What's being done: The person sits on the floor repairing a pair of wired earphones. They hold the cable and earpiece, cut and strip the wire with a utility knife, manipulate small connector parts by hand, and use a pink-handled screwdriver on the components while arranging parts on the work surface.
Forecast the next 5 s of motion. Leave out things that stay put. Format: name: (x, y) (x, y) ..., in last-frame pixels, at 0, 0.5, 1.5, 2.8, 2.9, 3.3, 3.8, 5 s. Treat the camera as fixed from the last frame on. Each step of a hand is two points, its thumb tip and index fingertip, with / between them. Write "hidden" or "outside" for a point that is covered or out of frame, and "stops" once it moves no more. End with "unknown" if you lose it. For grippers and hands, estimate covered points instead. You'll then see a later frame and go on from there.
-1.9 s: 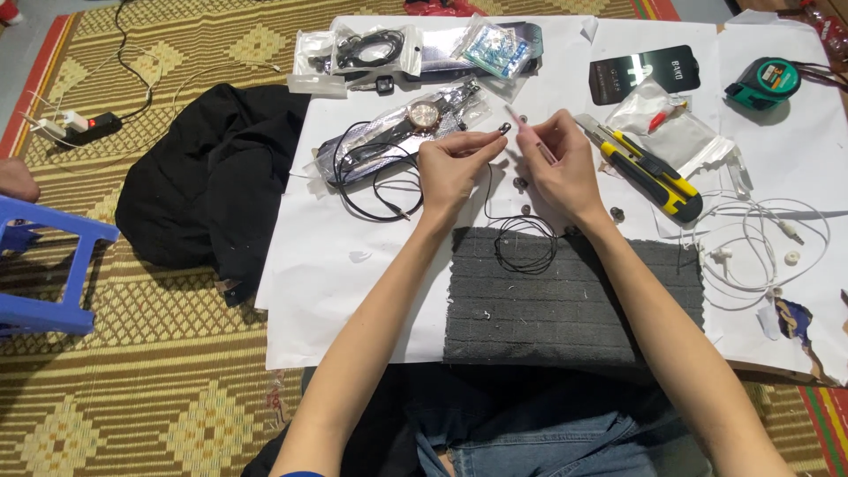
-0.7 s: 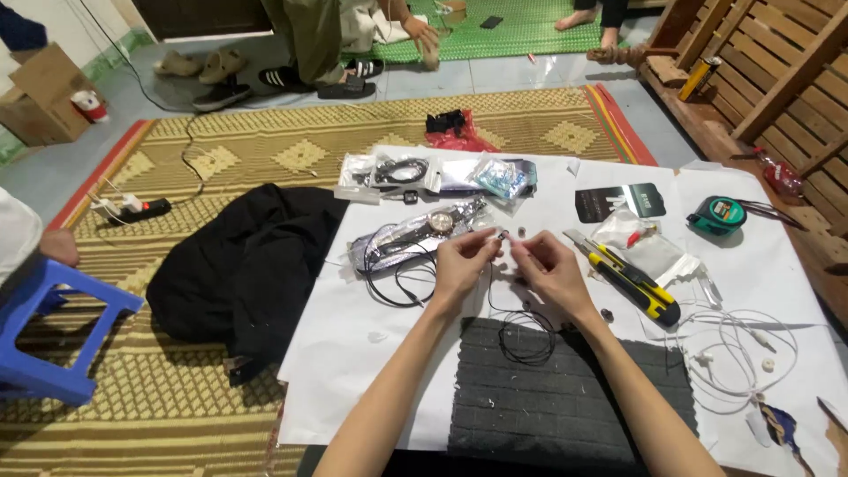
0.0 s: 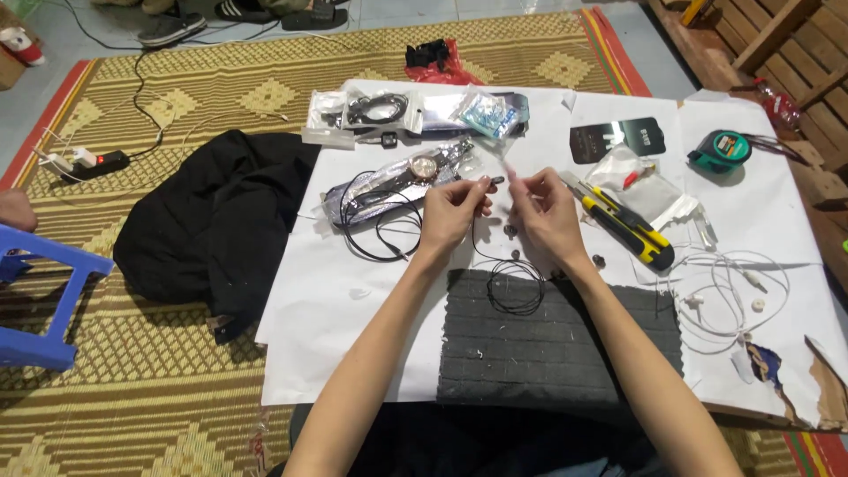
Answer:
pink-handled screwdriver: (519, 189) (518, 195) (500, 204) (509, 205) (517, 196) (511, 199) (516, 194) (508, 206)
left hand: (489, 181)/(492, 191) (493, 185)/(494, 192) (489, 190)/(493, 200) (480, 186)/(489, 201) (479, 186)/(488, 202) (478, 185)/(487, 201) (475, 184)/(484, 202) (495, 199)/(495, 195)
right hand: (508, 184)/(514, 185) (504, 188)/(510, 191) (494, 202)/(502, 203) (496, 196)/(504, 198) (505, 188)/(512, 193) (497, 195)/(505, 197) (503, 190)/(509, 192) (494, 199)/(492, 204)

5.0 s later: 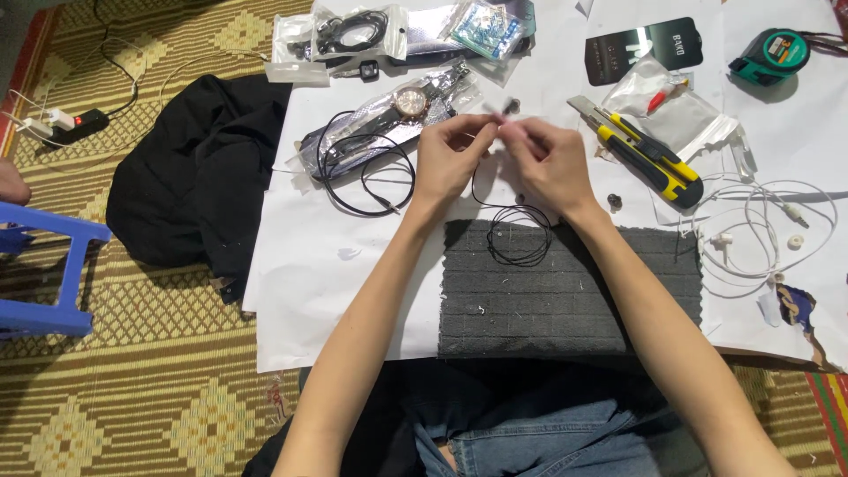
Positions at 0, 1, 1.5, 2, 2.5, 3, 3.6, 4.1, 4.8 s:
pink-handled screwdriver: (517, 134) (529, 126) (524, 127) (533, 115) (529, 116) (519, 122) (538, 113) (528, 116) (516, 128)
left hand: (501, 127)/(501, 122) (505, 127)/(504, 127) (500, 124)/(504, 129) (496, 121)/(500, 130) (494, 119)/(499, 130) stops
right hand: (500, 127)/(498, 133) (511, 117)/(502, 128) (507, 122)/(501, 129) (518, 115)/(507, 122) (513, 117)/(505, 112) (510, 118)/(500, 118) (543, 105)/(526, 157) (529, 111)/(520, 149) (502, 125)/(510, 130)

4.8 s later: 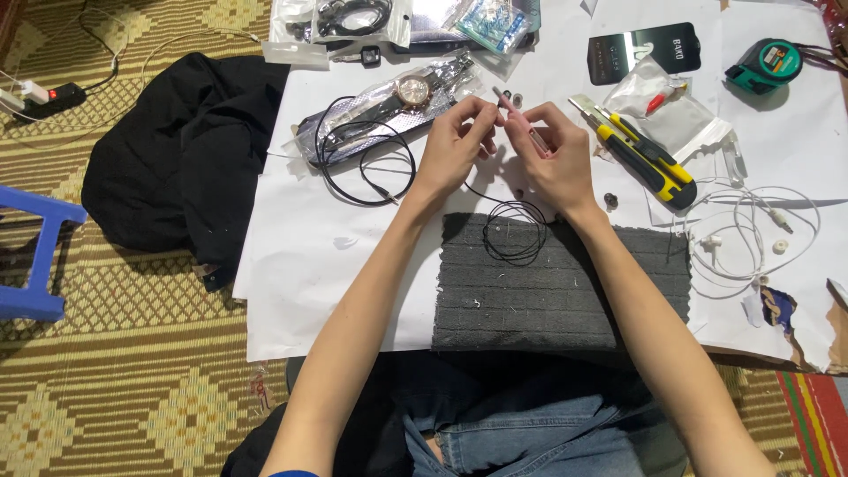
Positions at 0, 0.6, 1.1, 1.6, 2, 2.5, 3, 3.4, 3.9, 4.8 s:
black wired earphones: (505, 211) (505, 210) (509, 207) (518, 128) (475, 152) (482, 167) stops
pink-handled screwdriver: (521, 122) (577, 92) (541, 169) (556, 33) (580, 78) (541, 90) (704, 39) (738, 116) (587, 66) (525, 123)
left hand: (497, 106)/(504, 124) (486, 98)/(497, 101) (503, 122)/(508, 107) (505, 117)/(520, 106) (462, 83)/(482, 96) (501, 102)/(473, 122) (508, 104)/(480, 109) (508, 108)/(481, 115) (509, 108)/(481, 114) (464, 82)/(465, 98)
right hand: (507, 118)/(514, 124) (583, 88)/(554, 130) (531, 224)/(546, 201) (522, 107)/(537, 71) (611, 62)/(580, 105) (525, 106)/(537, 109) (677, 77)/(665, 57) (717, 103)/(733, 124) (586, 55)/(606, 56) (535, 158)/(547, 151)

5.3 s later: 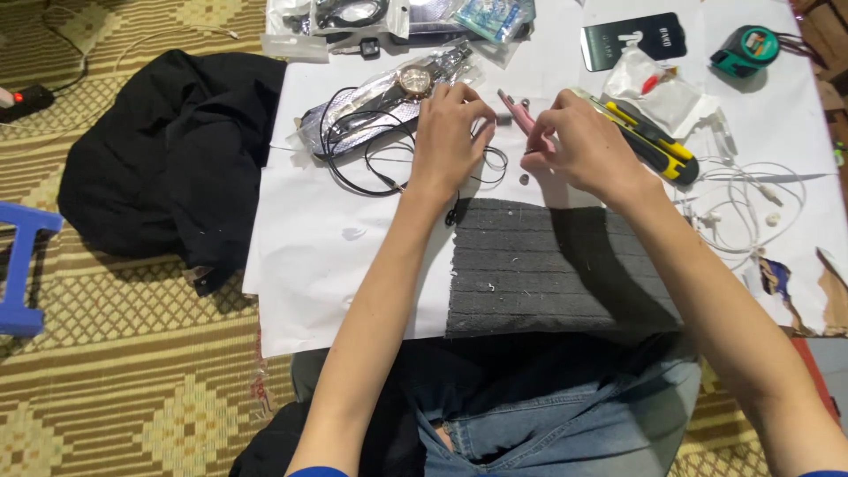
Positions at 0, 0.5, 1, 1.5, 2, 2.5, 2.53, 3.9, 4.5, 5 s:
small black earpiece cap: (527, 154) (511, 91) (506, 98) (500, 99) (502, 101) (498, 111) (498, 112) (515, 96) stops
left hand: (490, 128)/(489, 121) (500, 120)/(498, 120) (501, 102)/(495, 83) (495, 97)/(489, 89) (497, 104)/(490, 92) (495, 114)/(493, 108) (496, 115)/(494, 111) (506, 99)/(497, 93) (507, 100)/(499, 91) (513, 104)/(503, 94)
right hand: (526, 165)/(538, 153) (503, 102)/(511, 78) (497, 108)/(506, 83) (492, 112)/(522, 69) (493, 112)/(530, 62) (499, 121)/(508, 84) (498, 121)/(504, 92) (507, 109)/(515, 88) (519, 100)/(510, 108) (519, 99)/(511, 116)

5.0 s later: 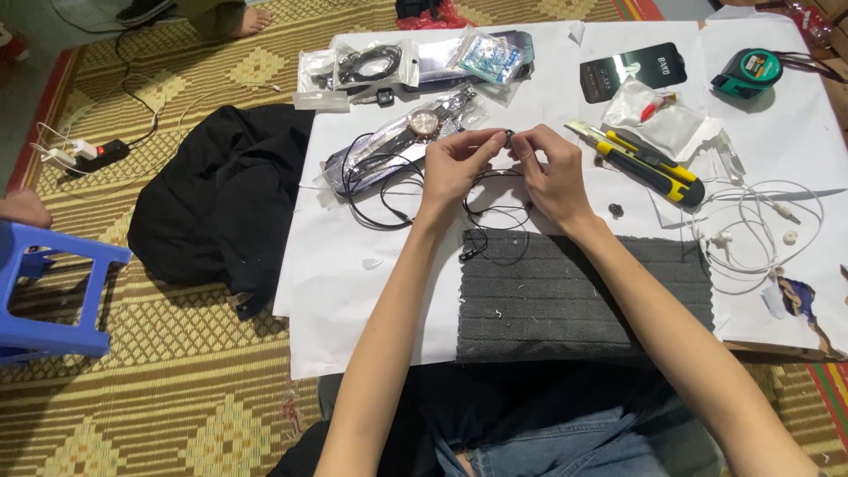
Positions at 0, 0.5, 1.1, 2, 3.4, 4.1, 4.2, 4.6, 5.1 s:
right hand: (512, 136)/(507, 151) (509, 138)/(505, 142) (506, 144)/(506, 127) (506, 147)/(510, 127) (503, 148)/(511, 125) (502, 156)/(505, 136) (502, 154)/(506, 133) (508, 144)/(506, 130) (506, 144)/(508, 133)

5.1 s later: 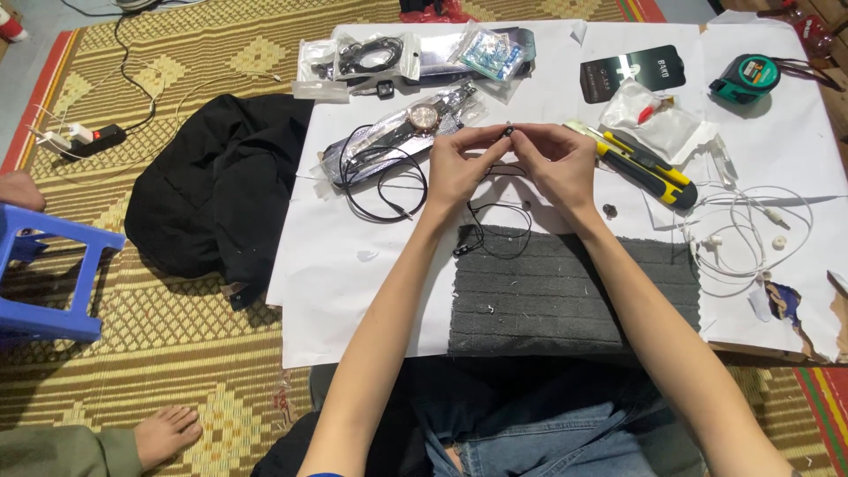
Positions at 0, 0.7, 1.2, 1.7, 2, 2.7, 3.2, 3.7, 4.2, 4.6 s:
black wired earphones: (493, 207) (491, 209) (492, 210) (490, 206) (492, 211) (491, 208) (490, 208) (487, 208) (491, 204) (488, 186)
yellow and black utility knife: (639, 168) (639, 168) (639, 168) (639, 168) (639, 168) (639, 168) (639, 168) (639, 168) (610, 152) (658, 158)
left hand: (519, 144)/(507, 123) (508, 140)/(501, 121) (508, 138)/(501, 120) (502, 132)/(499, 121) (502, 136)/(500, 124) (509, 138)/(501, 127) (503, 140)/(499, 129) (503, 134)/(495, 123) (485, 136)/(485, 128) (492, 99)/(483, 98)
right hand: (511, 135)/(514, 124) (516, 135)/(510, 124) (505, 142)/(511, 116) (503, 141)/(508, 119) (504, 143)/(508, 123) (496, 144)/(504, 127) (500, 143)/(506, 124) (494, 141)/(492, 121) (612, 161)/(631, 145) (633, 159)/(654, 138)

